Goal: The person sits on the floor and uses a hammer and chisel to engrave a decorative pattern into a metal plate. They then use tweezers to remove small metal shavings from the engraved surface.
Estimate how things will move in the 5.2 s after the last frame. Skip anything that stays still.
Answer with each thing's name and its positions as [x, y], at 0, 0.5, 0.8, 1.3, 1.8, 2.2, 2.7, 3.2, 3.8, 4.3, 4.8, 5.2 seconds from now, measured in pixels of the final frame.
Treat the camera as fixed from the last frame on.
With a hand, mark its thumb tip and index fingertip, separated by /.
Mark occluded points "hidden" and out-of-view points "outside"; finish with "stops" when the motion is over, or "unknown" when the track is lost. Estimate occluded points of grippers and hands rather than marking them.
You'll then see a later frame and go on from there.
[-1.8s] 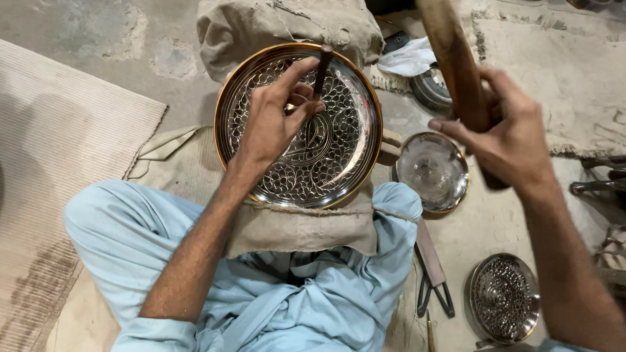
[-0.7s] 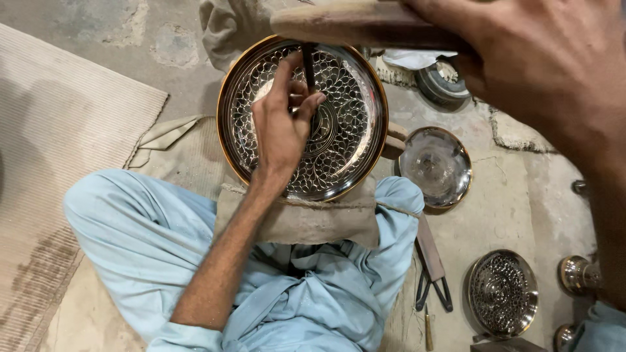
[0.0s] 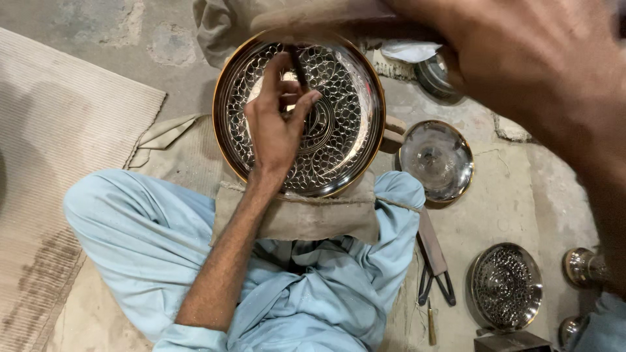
wooden mallet stick: [401, 20] [444, 34] [462, 52] [474, 55] [460, 80] [481, 73] [456, 102] [427, 89] [463, 58] [446, 41] [347, 41] [364, 32]
dark metal chisel: [299, 72] [321, 68] [332, 71] [341, 78] [349, 83] [352, 91] [351, 91] [341, 91] [328, 83] [304, 88] [278, 100] [282, 96]
left hand: [314, 88]/[294, 57] [319, 90]/[316, 55] [328, 95]/[329, 59] [330, 105]/[339, 66] [327, 105]/[349, 74] [328, 111]/[354, 76] [321, 110]/[348, 78] [323, 114]/[344, 76] [318, 107]/[327, 75] [309, 105]/[300, 79] [299, 110]/[277, 90] [302, 105]/[275, 83]
right hand: [454, 33]/[426, 3] [477, 60]/[468, 23] [492, 90]/[476, 24] [478, 93]/[469, 36] [466, 112]/[466, 62] [458, 120]/[476, 74] [458, 125]/[459, 84] [462, 116]/[467, 66] [462, 100]/[453, 41] [448, 63]/[445, 16] [412, 58]/[386, 22] [427, 54]/[414, 19]

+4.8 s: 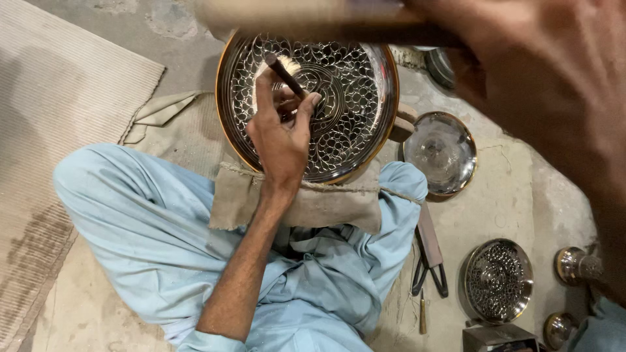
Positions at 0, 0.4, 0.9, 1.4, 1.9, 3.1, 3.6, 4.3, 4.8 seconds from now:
wooden mallet stick: [377, 20] [396, 11] [437, 14] [489, 33] [487, 71] [503, 117] [501, 112] [505, 136] [483, 113]
dark metal chisel: [289, 80] [293, 76] [293, 74] [322, 67] [356, 77] [399, 72] [397, 81] [396, 90] [389, 53]
left hand: [310, 93]/[288, 70] [314, 88]/[287, 62] [313, 88]/[289, 59] [328, 90]/[319, 56] [332, 98]/[360, 64] [367, 85]/[407, 62] [366, 89]/[408, 70] [370, 87]/[408, 76] [361, 74]/[392, 41]
right hand: [446, 45]/[425, 2] [462, 42]/[455, 1] [460, 36]/[460, 4] [489, 61]/[494, 17] [484, 114]/[486, 68] [450, 176]/[485, 146] [457, 162]/[504, 131] [451, 168]/[489, 132] [469, 141]/[503, 95]

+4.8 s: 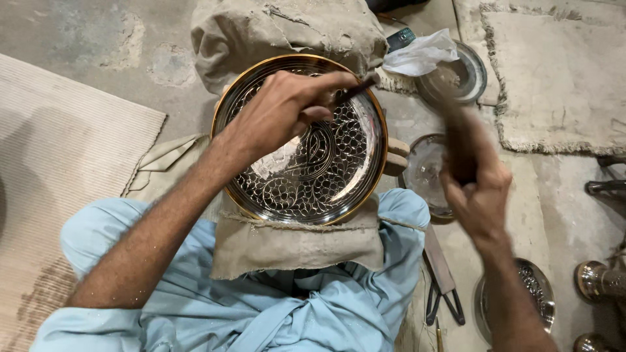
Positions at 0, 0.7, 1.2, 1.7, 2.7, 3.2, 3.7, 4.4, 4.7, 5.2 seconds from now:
wooden mallet stick: [456, 132] [443, 74] [487, 35] [469, 33] [446, 85] [434, 133] [445, 141] [432, 155] [431, 142] [438, 133]
dark metal chisel: [354, 91] [315, 74] [313, 74] [317, 75] [341, 82] [363, 102] [366, 119] [363, 117] [363, 98] [364, 108]
left hand: [332, 112]/[355, 80] [322, 100]/[313, 61] [323, 100]/[312, 63] [322, 105]/[314, 64] [326, 109]/[340, 74] [337, 121]/[368, 89] [334, 119]/[372, 107] [332, 117]/[368, 105] [339, 117]/[366, 89] [335, 109]/[371, 93]
right hand: [449, 159]/[470, 115] [469, 120]/[467, 60] [493, 53]/outside [473, 68]/[454, 2] [484, 109]/[478, 51] [450, 179]/[464, 127] [427, 191]/[462, 156] [428, 188]/[454, 154] [431, 186]/[450, 144] [456, 168]/[476, 133]

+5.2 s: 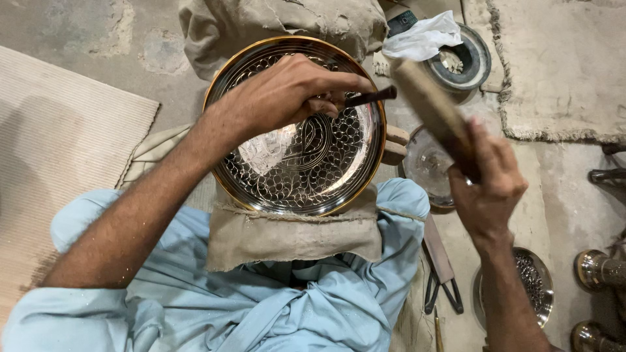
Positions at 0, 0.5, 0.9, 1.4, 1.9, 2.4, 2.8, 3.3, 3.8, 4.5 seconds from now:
wooden mallet stick: [442, 125] [460, 59] [462, 64] [445, 80] [451, 57] [446, 1] [434, 1] [460, 5] [477, 43] [440, 108]
dark metal chisel: [366, 98] [333, 69] [338, 68] [345, 72] [279, 66] [277, 67] [278, 67] [300, 58] [321, 58] [342, 69]
left hand: [336, 99]/[373, 82] [331, 96]/[332, 57] [332, 96]/[336, 57] [334, 95]/[347, 61] [300, 87]/[274, 55] [301, 87]/[275, 57] [302, 86]/[277, 57] [313, 89]/[297, 45] [318, 88]/[324, 45] [320, 98]/[346, 54]
right hand: [459, 161]/[481, 125] [487, 96]/[494, 40] [491, 108]/[484, 41] [483, 117]/[481, 50] [483, 91]/[477, 32] [465, 36]/outside [451, 32]/outside [480, 46]/outside [491, 79]/[475, 23] [465, 155]/[473, 104]

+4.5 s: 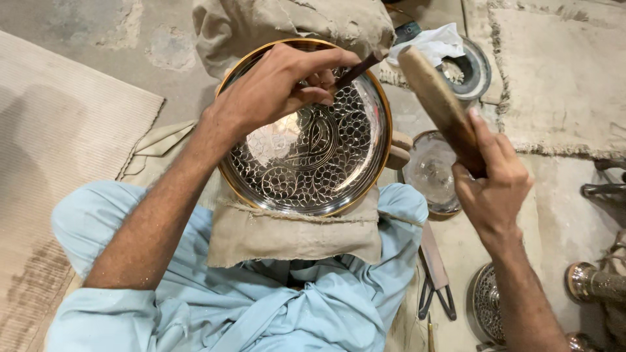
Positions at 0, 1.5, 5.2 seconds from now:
wooden mallet stick: [445, 115] [337, 337] [337, 337]
dark metal chisel: [354, 73] [162, 180] hidden
plain gold-rimmed metal plate: [438, 172] [438, 172] [497, 236]
left hand: [331, 100]/[360, 59] [189, 166]/[190, 155] unknown
right hand: [466, 162]/[477, 114] [362, 301]/[354, 286] [535, 254]/[533, 241]

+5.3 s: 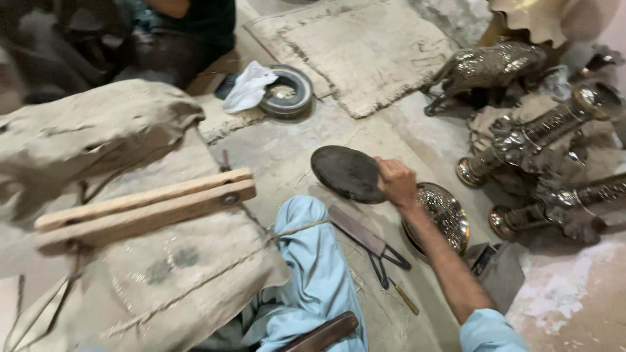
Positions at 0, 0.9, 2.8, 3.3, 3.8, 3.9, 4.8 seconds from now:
plain gold-rimmed metal plate: [351, 174] [144, 192] [119, 247] stops
black metal tweezers: [378, 268] [378, 268] [378, 268] [376, 269] [365, 224] [328, 225] [181, 277]
right hand: [386, 165]/[378, 156] [201, 127]/[198, 115] [396, 249]/[395, 244] [378, 272]/[384, 274] [372, 233]/[365, 217] [340, 233]/[329, 218] [208, 264]/[176, 259]

